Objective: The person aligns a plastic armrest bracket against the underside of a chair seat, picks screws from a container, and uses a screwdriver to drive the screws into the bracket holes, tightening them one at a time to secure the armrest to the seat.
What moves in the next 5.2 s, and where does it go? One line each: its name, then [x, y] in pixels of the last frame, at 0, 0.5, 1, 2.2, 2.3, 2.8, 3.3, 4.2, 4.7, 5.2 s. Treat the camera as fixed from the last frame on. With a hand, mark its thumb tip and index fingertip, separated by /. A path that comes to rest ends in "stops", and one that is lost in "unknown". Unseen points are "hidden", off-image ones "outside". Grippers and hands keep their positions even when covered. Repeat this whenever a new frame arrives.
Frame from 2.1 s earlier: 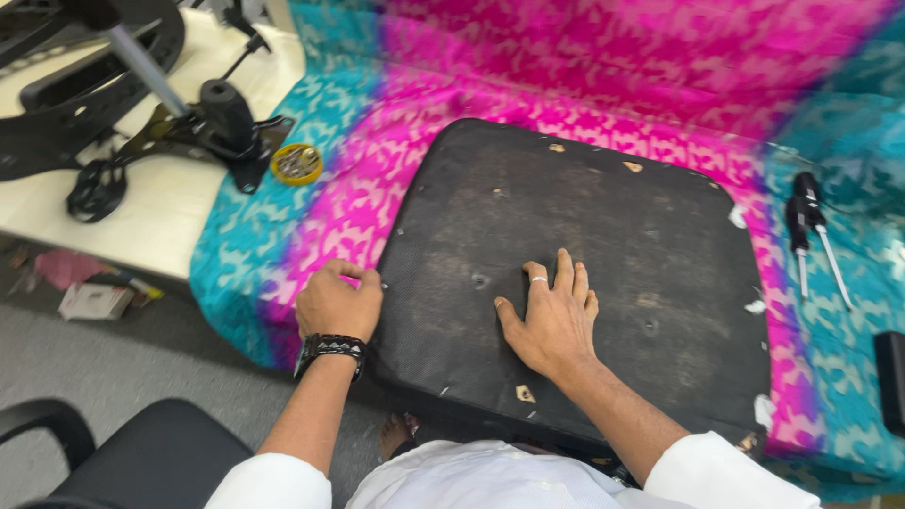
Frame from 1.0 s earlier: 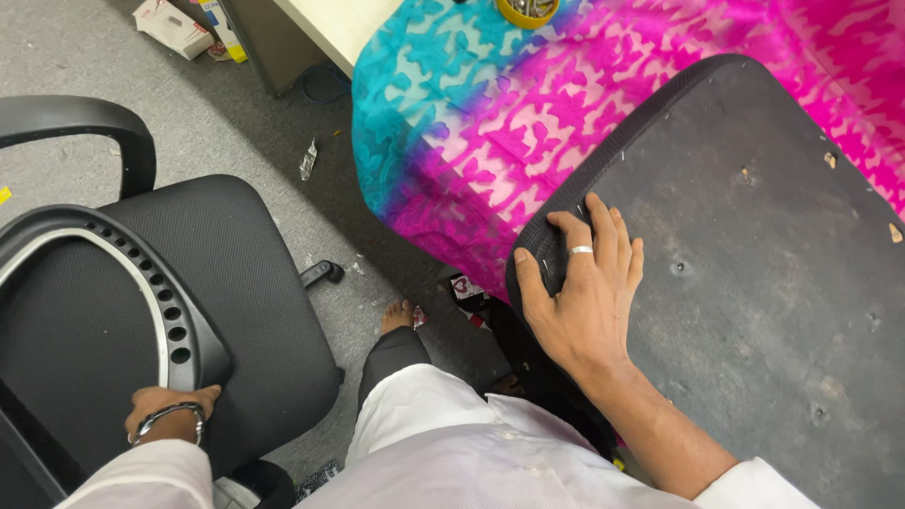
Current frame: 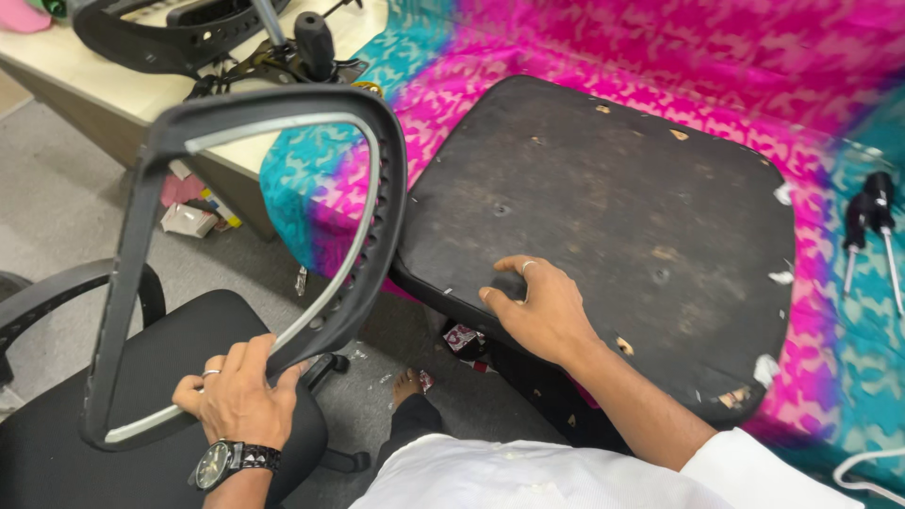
black armrest with silver trim: [371, 247] hidden outside outside outside outside [287, 417] [133, 355] outside outside
left hand: [300, 369]/[271, 346] [423, 394]/[414, 364] [508, 415]/[527, 402] [491, 413]/[521, 410] [471, 416]/[497, 412] [304, 439]/[323, 422] outside/[182, 475] [223, 451]/[182, 446] [324, 376]/[299, 358] [317, 203]/[292, 173]
right hand: [486, 295]/[503, 267] [603, 295]/[642, 268] [760, 405]/[773, 401] [707, 489]/[733, 469] [694, 474]/[718, 466] [543, 438]/[562, 418] [479, 344]/[481, 322] [462, 317]/[485, 260] [473, 321]/[480, 257] [479, 278]/[497, 232]

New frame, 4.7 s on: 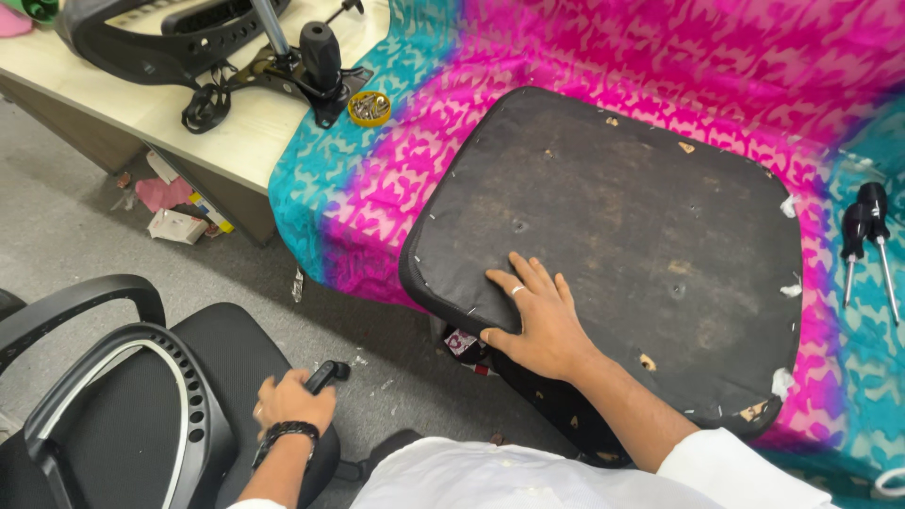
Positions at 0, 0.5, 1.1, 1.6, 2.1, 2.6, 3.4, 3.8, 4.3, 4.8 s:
black armrest with lattice bracket: [149, 49] [149, 49] outside outside outside [175, 95] [197, 381] [236, 489] [433, 455] [575, 416]
left hand: [330, 393]/[304, 374] [321, 216]/[295, 186] [141, 58]/[86, 25] [150, 36]/[110, 28] [75, 65]/[34, 69] [215, 227]/[161, 245] [297, 400]/[248, 416] [380, 465]/[330, 466] [396, 357]/[409, 354] [505, 348]/[509, 351]
right hand: [488, 340]/[494, 273] [493, 295]/[509, 246] [484, 218]/[523, 188] [481, 207]/[521, 183] [482, 209]/[519, 178] [479, 267]/[495, 228] [406, 338]/[406, 325] [319, 440]/[339, 357] [504, 469]/[474, 394] [672, 503]/[690, 405]

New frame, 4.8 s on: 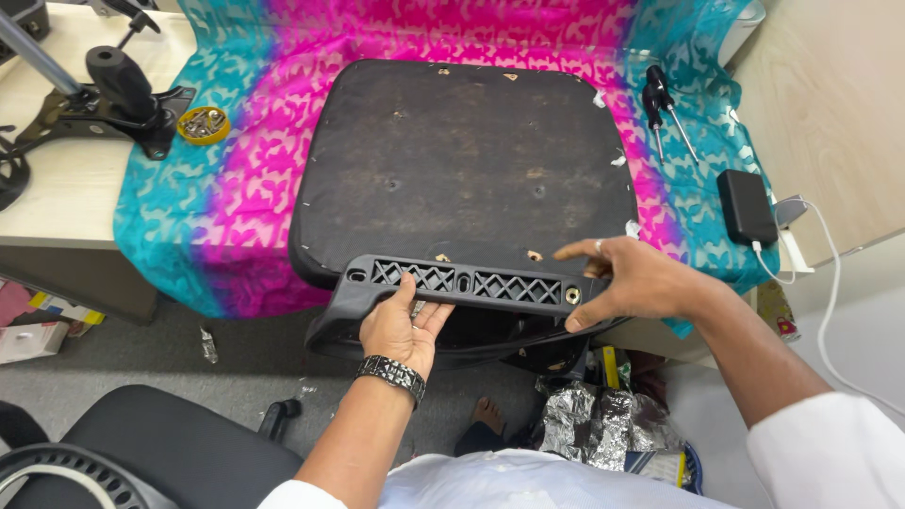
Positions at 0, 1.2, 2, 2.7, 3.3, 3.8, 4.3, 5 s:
black armrest with lattice bracket: [464, 284] [527, 263] [527, 266] [530, 267] [526, 277] [529, 270] [520, 280] [519, 278]
left hand: [407, 275]/[414, 280] [483, 271]/[482, 294] [454, 302]/[405, 271] [448, 290]/[371, 270] [363, 248]/[333, 296] [362, 245]/[325, 302] [354, 244]/[315, 296] [370, 244]/[326, 300]
right hand: [571, 331]/[564, 258] [640, 286]/[630, 254] [631, 298]/[636, 256] [633, 298]/[637, 257] [617, 296]/[636, 238] [610, 230]/[620, 248] [606, 244]/[625, 258] [652, 231]/[639, 254]

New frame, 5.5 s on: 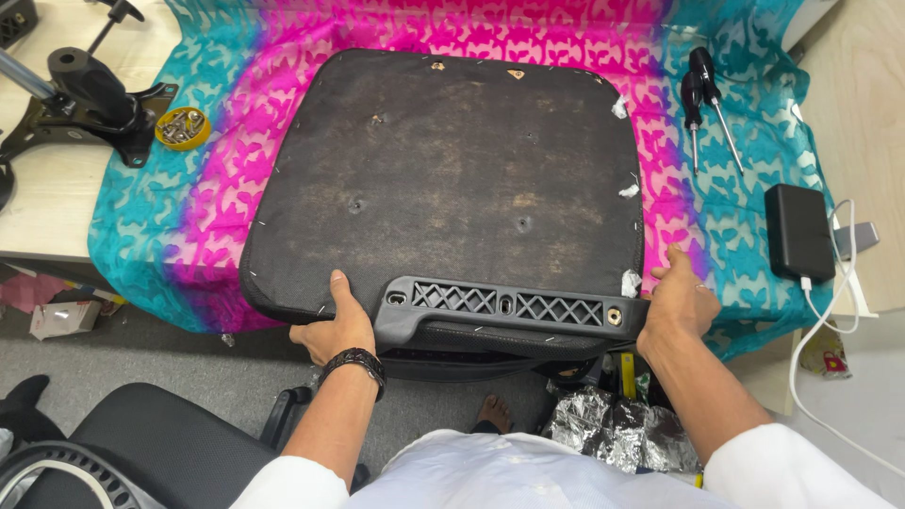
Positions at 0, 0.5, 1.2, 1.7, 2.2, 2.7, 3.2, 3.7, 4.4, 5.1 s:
left hand: [340, 273]/[301, 327] [336, 273]/[301, 329] [332, 272]/[300, 329] [326, 306]/[346, 342] [316, 314]/[343, 334] [324, 309]/[316, 330] [329, 307]/[312, 330] [316, 299]/[270, 323] [481, 333]/[477, 275] [427, 321]/[424, 270]
right hand: [672, 250]/[655, 274] [679, 248]/[646, 277] [663, 254]/[643, 282] [660, 260]/[644, 281] [661, 265]/[645, 284] [660, 264]/[646, 284] [663, 260]/[653, 281] [671, 252]/[677, 261] [509, 224]/[516, 225] [446, 327]/[457, 253]

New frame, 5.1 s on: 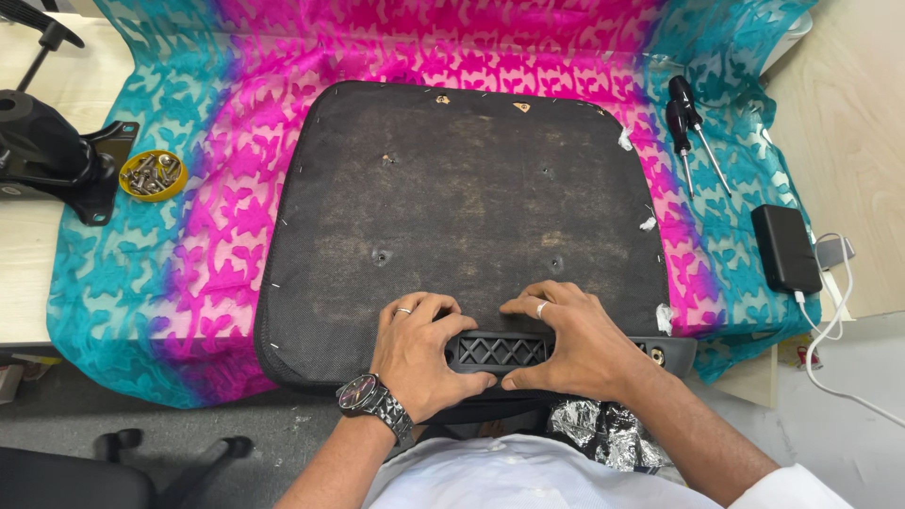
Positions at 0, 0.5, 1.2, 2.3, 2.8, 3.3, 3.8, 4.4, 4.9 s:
left hand: [487, 385]/[472, 329] [494, 384]/[477, 327] [434, 303]/[414, 275] [166, 200]/[141, 198] [166, 199]/[150, 199] [163, 191]/[146, 198] [170, 189]/[144, 177] [175, 195]/[162, 187] [142, 152]/[126, 153]
right hand: [511, 392]/[505, 308] [519, 393]/[507, 329] [491, 406]/[458, 300] [474, 403]/[427, 272] stops

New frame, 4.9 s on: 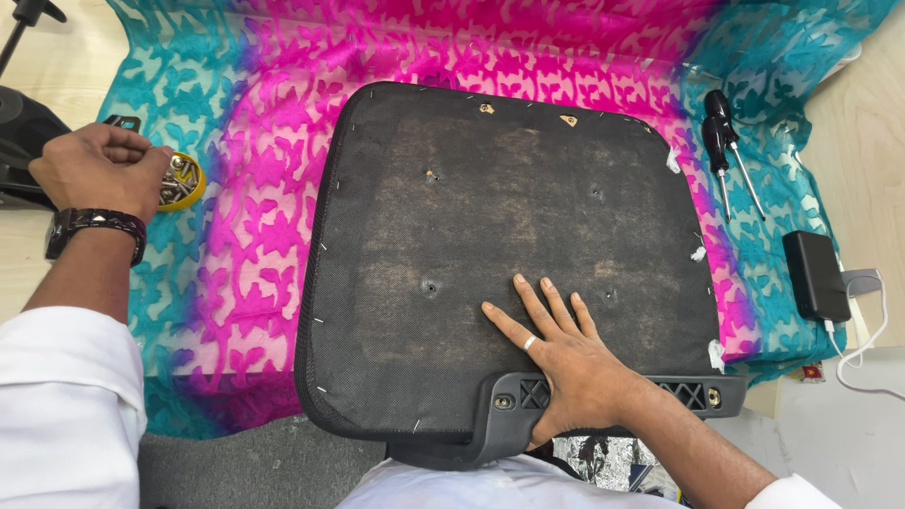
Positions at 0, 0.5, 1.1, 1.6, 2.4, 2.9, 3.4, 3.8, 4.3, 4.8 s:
black armrest with lattice bracket: [605, 397] [599, 396] [603, 400] [599, 400] [600, 401] [604, 404] [585, 395] [618, 417] [608, 412] [600, 402]
short black-handled screwdriver: [718, 161] [718, 161] [718, 161] [718, 161] [718, 161] [718, 161] [718, 161] [718, 161] [706, 165] [702, 141]
small metal screw: hidden hidden hidden hidden [68, 130] [195, 181] [465, 384] [555, 386] [598, 365] [561, 342]
left hand: [162, 151]/[143, 151] [296, 235]/[293, 230] [199, 238]/[186, 234] [167, 194]/[148, 171] [89, 120]/[89, 120] [177, 177]/[167, 163] [462, 388]/[456, 363] [574, 391]/[562, 367] [623, 364]/[607, 343] [583, 338]/[568, 323]
right hand: [544, 454]/[483, 305] [524, 448]/[502, 305] [534, 463]/[506, 313] [531, 465]/[503, 301] [531, 465]/[507, 298] [528, 454]/[513, 307] [552, 442]/[542, 334] [591, 384]/[595, 313] [704, 190]/[722, 195] [684, 173]/[679, 175]

